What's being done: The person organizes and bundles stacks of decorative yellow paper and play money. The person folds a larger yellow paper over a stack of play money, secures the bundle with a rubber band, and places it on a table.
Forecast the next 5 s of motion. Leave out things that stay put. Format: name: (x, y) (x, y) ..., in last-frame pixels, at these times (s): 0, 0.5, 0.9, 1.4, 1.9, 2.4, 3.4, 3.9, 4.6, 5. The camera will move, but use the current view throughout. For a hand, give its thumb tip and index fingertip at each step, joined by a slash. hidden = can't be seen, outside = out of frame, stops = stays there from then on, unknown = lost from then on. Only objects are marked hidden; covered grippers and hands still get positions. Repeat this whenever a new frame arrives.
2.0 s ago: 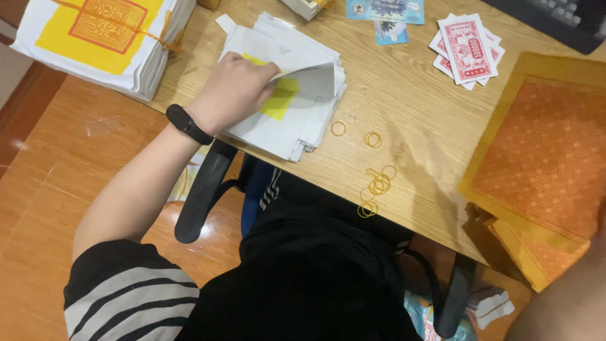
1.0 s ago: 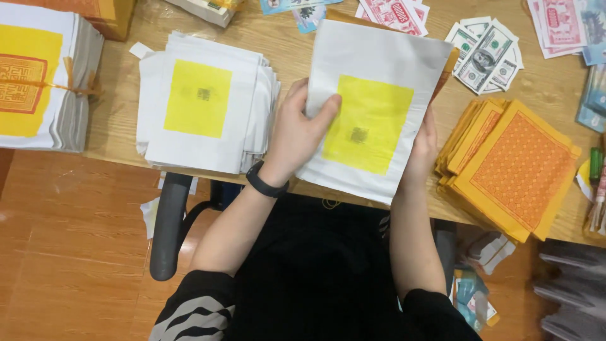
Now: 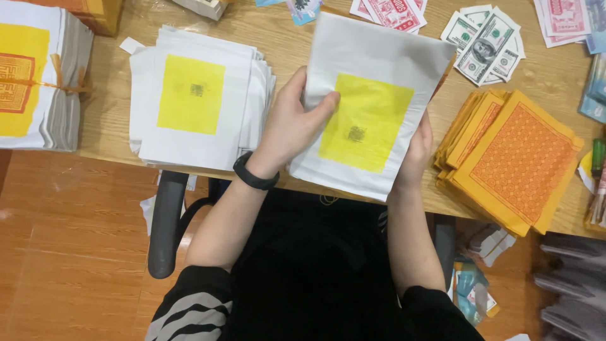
orange patterned yellow paper sheets: (443, 78) (446, 84) (404, 104) (416, 66) (409, 167) (337, 169) (242, 121) (325, 138) (314, 142) (306, 139)
white paper sheets with yellow square: (367, 116) (368, 122) (361, 153) (395, 127) (423, 197) (349, 202) (279, 128) (352, 139) (343, 135) (334, 131)
play hundred-dollar bill: (485, 45) (485, 45) (485, 45) (485, 45) (485, 45) (485, 45) (485, 45) (485, 45) (480, 39) (503, 26)
left hand: (335, 97)/(329, 75) (338, 103)/(331, 83) (340, 137)/(342, 118) (328, 131)/(334, 107) (328, 164)/(348, 163) (318, 173)/(334, 150) (238, 111)/(250, 100) (316, 134)/(318, 118) (308, 142)/(315, 125) (299, 137)/(305, 121)
right hand: (408, 118)/(408, 95) (407, 124)/(411, 96) (435, 173)/(402, 145) (456, 111)/(464, 88) (474, 150)/(448, 141) (436, 112)/(392, 89) (334, 182)/(326, 176) (350, 123)/(351, 95) (474, 36)/(483, 45) (498, 45)/(491, 42)

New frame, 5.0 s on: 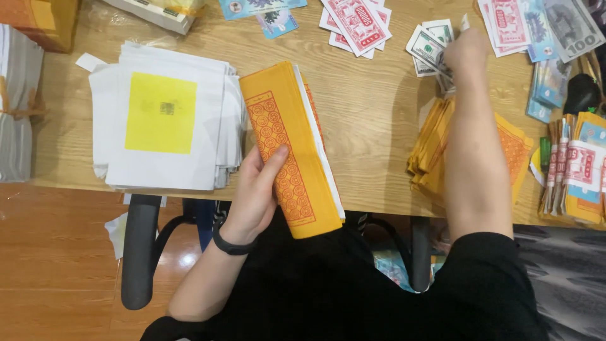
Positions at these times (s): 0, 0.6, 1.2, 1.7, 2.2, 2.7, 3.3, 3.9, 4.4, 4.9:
orange patterned yellow paper sheets: (290, 150) (270, 62) (168, 66) (230, 102) (213, 99) (218, 98) (246, 128) (257, 119) (263, 113) (290, 51)
white paper sheets with yellow square: (317, 140) (319, 91) (241, 92) (246, 96) (233, 101) (232, 92) (260, 125) (268, 117) (275, 111) (331, 106)
play hundred-dollar bill: (462, 33) (285, 103) (217, 124) (220, 117) (204, 125) (196, 127) (235, 150) (244, 144) (250, 139) (300, 134)
blue play banknote: (260, 6) (260, 6) (260, 6) outside (247, 28) (252, 81) hidden hidden hidden hidden
red and white play banknote: (356, 23) (356, 23) (356, 23) (356, 23) (356, 23) (356, 23) (348, 2) outside (409, 4) (370, 117)
left hand: (283, 149)/(287, 131) (304, 125)/(297, 106) (213, 124)/(215, 107) (216, 117)/(225, 104) (204, 119)/(208, 111) (204, 118)/(207, 102) (236, 141)/(241, 124) (241, 136)/(245, 119) (246, 131)/(250, 111) (296, 125)/(292, 108)
right hand: (458, 50)/(452, 47) (315, 152)/(296, 113) (260, 14)/outside (266, 7)/outside outside (261, 100)/(271, 114) (340, 5)/outside (355, 16)/outside outside (359, 146)/(360, 131)

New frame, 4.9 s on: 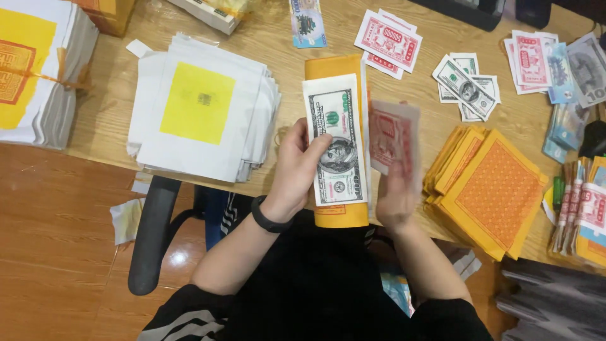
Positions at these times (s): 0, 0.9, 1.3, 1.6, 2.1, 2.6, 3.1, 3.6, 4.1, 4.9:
orange patterned yellow paper sheets: (336, 68) (329, 76) (354, 115) (355, 118) (178, 81) (183, 99) (329, 139) (348, 170) (366, 152) (370, 121)
white paper sheets with yellow square: (365, 123) (365, 80) (345, 97) (348, 103) (195, 82) (271, 107) (332, 127) (346, 154) (367, 137) (356, 109)
play hundred-dollar bill: (336, 144) (330, 115) (341, 143) (346, 144) (191, 114) (184, 123) (321, 163) (334, 185) (358, 172) (374, 179)
red and white play banknote: (394, 140) (371, 137) (368, 168) (363, 169) (255, 138) (256, 167) (343, 197) (357, 219) (381, 199) (413, 199)
yellow rubber band: (319, 146) (319, 146) (319, 146) (319, 146) (319, 146) (331, 147) (351, 159) (375, 172) (404, 187) hidden
left hand: (330, 136)/(328, 120) (325, 138)/(322, 122) (337, 156)/(329, 121) (338, 155)/(323, 115) (225, 134)/(224, 103) (224, 153)/(231, 134) (325, 174)/(331, 162) (334, 193)/(345, 178) (351, 182)/(352, 162) (401, 172)/(401, 168)
right hand: (383, 165)/(388, 150) (359, 170)/(367, 133) (363, 167)/(380, 146) (351, 166)/(371, 156) (336, 135)/(332, 128) (338, 138)/(337, 133) (350, 172)/(351, 168) (389, 213)/(371, 211) (382, 203)/(403, 164) (387, 157)/(396, 152)

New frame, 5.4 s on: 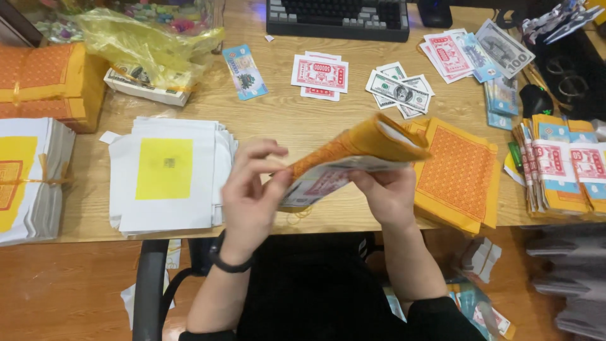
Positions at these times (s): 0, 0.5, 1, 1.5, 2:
orange patterned yellow paper sheets: (355, 147) (331, 84) (82, 82) (257, 93) (544, 202)
play hundred-dollar bill: (317, 185) (323, 120) (93, 115) (254, 123) (555, 181)
red and white play banknote: (336, 178) (323, 155) (118, 153) (266, 160) (584, 148)
yellow rubber band: hidden (322, 151) (112, 152) (263, 159) hidden
left hand: (288, 169)/(286, 170) (289, 164)/(268, 129) (94, 174)/(66, 158) (248, 172)/(230, 148) (375, 199)/(384, 191)
right hand: (354, 171)/(357, 164) (370, 152)/(366, 123) unknown

